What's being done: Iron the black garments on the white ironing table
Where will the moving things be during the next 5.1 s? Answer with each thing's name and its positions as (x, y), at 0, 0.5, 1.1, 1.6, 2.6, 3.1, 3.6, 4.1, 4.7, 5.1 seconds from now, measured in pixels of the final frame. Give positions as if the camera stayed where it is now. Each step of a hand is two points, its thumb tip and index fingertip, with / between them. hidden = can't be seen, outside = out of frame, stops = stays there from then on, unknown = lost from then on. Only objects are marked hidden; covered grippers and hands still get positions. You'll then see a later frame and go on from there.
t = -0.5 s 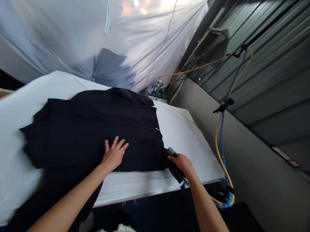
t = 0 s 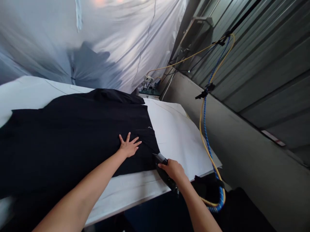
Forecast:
black steam iron: (166, 172) (154, 165) (162, 166) (160, 165) (110, 155) outside outside outside (128, 116) (163, 126)
black long-sleeved jacket: (77, 139) (77, 139) (77, 139) (77, 139) (77, 139) (77, 139) (73, 147) (67, 150) (101, 139) (118, 131)
left hand: (138, 147)/(142, 142) (140, 143)/(144, 137) (136, 139)/(140, 131) (109, 153)/(112, 143) outside outside (12, 208)/(1, 217) outside (45, 148)/(43, 157) (86, 134)/(86, 126)
right hand: (159, 165)/(165, 166) (148, 157)/(155, 157) (155, 157)/(162, 159) (154, 155)/(160, 157) (99, 153)/(110, 147) outside/(3, 152) outside outside/(1, 147) (119, 110)/(126, 111) (159, 116)/(162, 119)

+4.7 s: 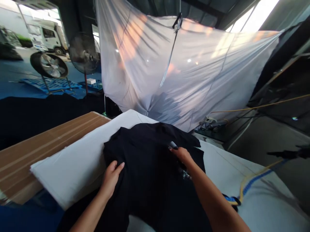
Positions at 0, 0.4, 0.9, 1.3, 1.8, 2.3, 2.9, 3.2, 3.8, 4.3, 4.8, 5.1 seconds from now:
black steam iron: (178, 160) (225, 199) (229, 201) stops
black long-sleeved jacket: (153, 174) (165, 172) (167, 172) (162, 165) (159, 164) (154, 162) (155, 156) (151, 159) (150, 163) (150, 160) (151, 165) (152, 166)
left hand: (125, 162)/(120, 167) (143, 161)/(145, 154) (138, 162)/(134, 157) (144, 151)/(146, 145) (148, 142)/(149, 145) (137, 161)/(138, 156) (146, 172)/(148, 169) (130, 155)/(136, 157) (134, 147)/(140, 143) (136, 147)/(138, 140) (138, 147)/(142, 147) (141, 144)/(144, 146)
right hand: (171, 150)/(177, 152) (221, 178)/(225, 185) (148, 185)/(146, 168) (153, 165)/(153, 152) (156, 166)/(154, 160) unknown

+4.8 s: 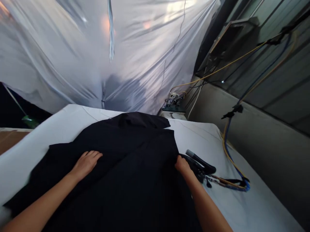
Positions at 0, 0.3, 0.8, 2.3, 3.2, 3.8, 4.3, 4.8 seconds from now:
black long-sleeved jacket: (121, 174) (123, 174) (126, 173) (121, 170) (124, 152) (123, 170) (125, 177) (125, 177)
left hand: (94, 160)/(103, 156) (98, 155)/(105, 153) (97, 148)/(104, 149) (67, 157)/(71, 161) (126, 138)/(124, 129) (108, 132)/(105, 130) (118, 156)/(122, 143) (118, 147)/(121, 139)
right hand: (177, 162)/(176, 157) (174, 164)/(169, 160) (174, 154)/(171, 153) (176, 165)/(170, 164) (154, 117)/(154, 116) (159, 169)/(159, 168) (105, 215)/(119, 182) (94, 223)/(107, 192)

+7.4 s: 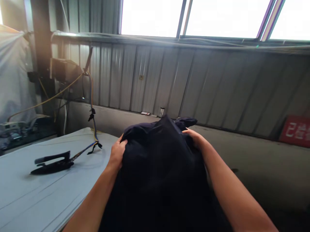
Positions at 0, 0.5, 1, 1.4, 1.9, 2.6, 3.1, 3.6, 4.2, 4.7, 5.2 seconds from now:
black long-sleeved jacket: (160, 174) (167, 198) (169, 201) (170, 196) (171, 185) (171, 179) (172, 185) (169, 196) (168, 173) stops
left hand: (128, 142)/(127, 136) (148, 179)/(144, 180) (145, 190)/(143, 176) (158, 174)/(160, 172) (172, 161)/(170, 156) (165, 161)/(160, 154) (160, 160)/(158, 154) (162, 160)/(161, 157) (167, 166)/(165, 159) (160, 174)/(159, 166) (161, 173)/(159, 167)
right hand: (178, 136)/(176, 133) (193, 172)/(200, 168) (199, 170)/(199, 165) (195, 171)/(200, 164) (196, 178)/(196, 173) (193, 162)/(192, 155) (195, 173)/(194, 166) (200, 213)/(194, 183) (197, 180)/(196, 174) (190, 186)/(192, 178) unknown

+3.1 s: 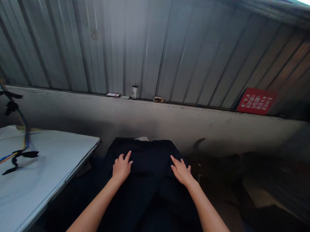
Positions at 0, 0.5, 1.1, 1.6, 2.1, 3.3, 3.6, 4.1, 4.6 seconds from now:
black long-sleeved jacket: (148, 180) (144, 194) (144, 166) (144, 166) (144, 166) hidden hidden hidden hidden
left hand: (129, 160)/(127, 151) (133, 157)/(132, 153) (139, 165)/(136, 156) (132, 172)/(131, 162) (132, 174)/(131, 164) unknown
right hand: (173, 165)/(172, 156) (178, 218)/(172, 179) (175, 176)/(174, 166) (167, 176)/(169, 168) unknown

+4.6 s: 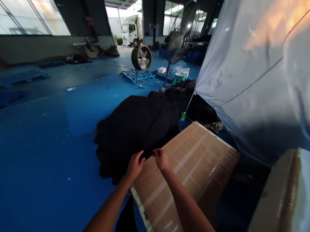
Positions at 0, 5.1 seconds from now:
bundle of black garments: (136, 126) (197, 171)
left hand: (142, 157)/(143, 150) (148, 171)/(151, 159)
right hand: (156, 150)/(153, 151) (155, 136)/(160, 135)

